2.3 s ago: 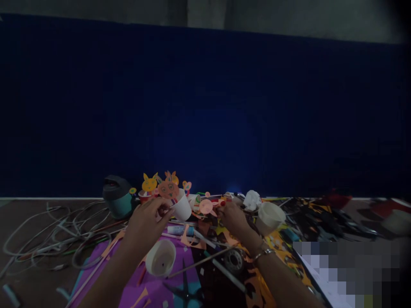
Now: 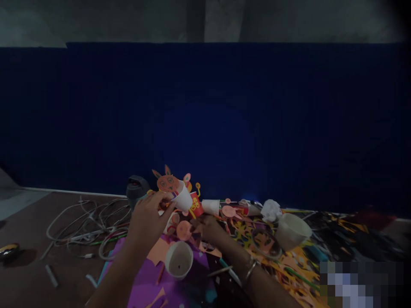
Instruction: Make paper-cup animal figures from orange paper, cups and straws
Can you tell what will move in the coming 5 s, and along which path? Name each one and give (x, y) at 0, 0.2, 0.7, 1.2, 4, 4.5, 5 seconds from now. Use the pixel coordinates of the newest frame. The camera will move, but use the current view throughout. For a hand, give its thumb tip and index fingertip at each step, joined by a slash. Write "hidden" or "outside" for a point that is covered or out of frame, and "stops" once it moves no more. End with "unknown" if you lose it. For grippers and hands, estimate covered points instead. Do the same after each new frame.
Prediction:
white paper cup with orange rabbit face: (182, 197) (180, 195) (180, 197) (181, 196) (197, 211) (197, 217) (196, 214)
red paper cup animal figure: (195, 205) (194, 205) (194, 205) (176, 215) hidden (174, 207) (174, 207)
left hand: (174, 204)/(171, 202) (171, 203)/(169, 201) (171, 202)/(168, 202) (172, 203)/(170, 201) (190, 213)/(188, 213) (192, 219)/(191, 216) (193, 219)/(195, 212)
right hand: (191, 219)/(189, 230) (176, 227)/(176, 238) (205, 203)/(203, 213) (184, 218)/(183, 228) (233, 215)/(232, 215) (228, 213)/(229, 207) (233, 191)/(234, 194)

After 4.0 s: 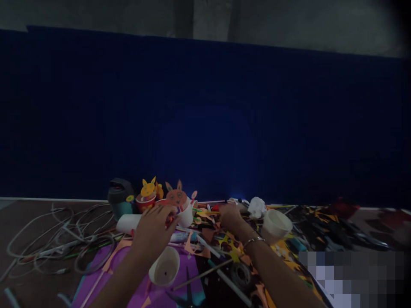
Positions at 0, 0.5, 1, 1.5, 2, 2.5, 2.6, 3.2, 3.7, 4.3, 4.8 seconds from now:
white paper cup with orange rabbit face: (184, 214) (185, 220) (183, 218) (172, 220) stops
yellow bendy straws: hidden hidden (226, 190) (205, 209) (195, 207) (180, 218) (180, 218) (183, 219) (181, 217) (183, 218) (178, 216)
left hand: (177, 216)/(175, 216) (180, 222)/(179, 219) (181, 222)/(183, 214) (199, 227)/(202, 239) (191, 219)/(192, 222) (185, 216)/(182, 222) (187, 217)/(183, 223) (193, 223)/(193, 232) (191, 222)/(190, 228) (193, 225)/(193, 230) (190, 222)/(190, 228)
right hand: (221, 215)/(221, 214) (217, 213)/(218, 207) (221, 191)/(222, 194) (197, 221)/(200, 225) (205, 219)/(207, 228) (196, 237)/(195, 241) (194, 237)/(192, 239) (191, 233)/(190, 242) (194, 234)/(192, 238) (194, 233)/(195, 245) (193, 231)/(190, 244)

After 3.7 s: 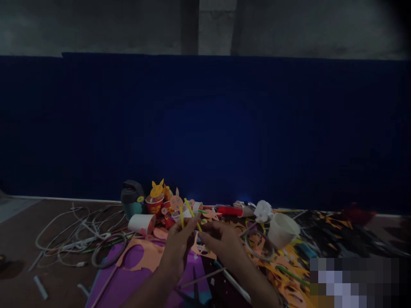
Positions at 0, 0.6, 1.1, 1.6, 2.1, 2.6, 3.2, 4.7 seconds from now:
yellow bendy straws: (188, 216) (190, 217) (186, 215) (188, 222) (194, 216) (213, 225) (209, 226) (187, 209)
left hand: (198, 220)/(197, 226) (200, 223)/(200, 228) (197, 220)/(196, 226) (187, 211)/(194, 207) (198, 218)/(202, 222) (210, 228)/(219, 237) (211, 230)/(211, 240) (190, 211)/(192, 221)
right hand: (200, 231)/(199, 236) (201, 231)/(202, 242) (200, 229)/(197, 241) (199, 235)/(198, 245) (208, 218)/(205, 225) (215, 211)/(209, 213) (208, 218)/(207, 229) (219, 232)/(217, 234)

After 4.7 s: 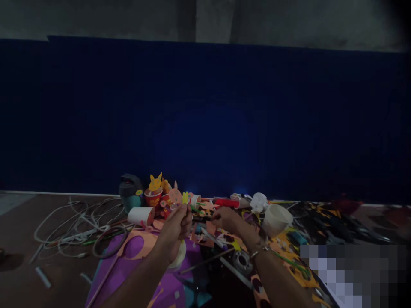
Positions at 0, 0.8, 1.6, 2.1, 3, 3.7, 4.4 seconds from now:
yellow bendy straws: (186, 201) (187, 200) (186, 200) (184, 199) (187, 210) (192, 209) (189, 206)
long white straw: hidden hidden hidden hidden (201, 241) (196, 248) (200, 251)
left hand: (189, 203)/(191, 213) (190, 204)/(191, 213) (189, 203)/(191, 212) (186, 203)/(190, 210) (191, 207)/(193, 206) (195, 211)/(197, 208) (193, 210)/(199, 210)
right hand: (216, 222)/(214, 224) (219, 197)/(219, 200) (205, 226)/(205, 223) (216, 222)/(214, 223) (196, 224)/(198, 219) (192, 233)/(196, 229) (193, 232)/(196, 226)

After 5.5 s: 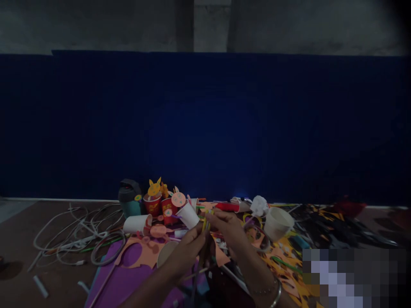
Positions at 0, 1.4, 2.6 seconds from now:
long white straw: (198, 259) (192, 264) (186, 271)
left hand: (211, 227)/(216, 237) (207, 226)/(211, 228) (208, 223)/(208, 236)
right hand: (207, 214)/(211, 227) (202, 216)/(202, 229) (205, 218)/(202, 216)

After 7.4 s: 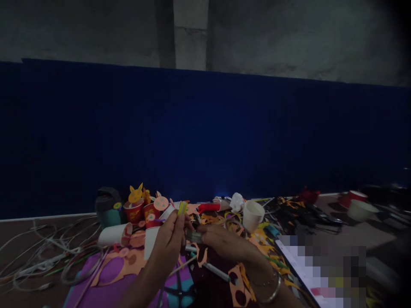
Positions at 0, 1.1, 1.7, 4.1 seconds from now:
long white straw: (178, 267) (165, 265) (169, 265) (172, 269)
left hand: (187, 215)/(190, 221) (180, 212)/(186, 217) (180, 211)/(184, 218) (181, 216)/(187, 219)
right hand: (203, 239)/(202, 251) (200, 233)/(200, 242) (192, 241)/(187, 243) (191, 237)/(188, 239)

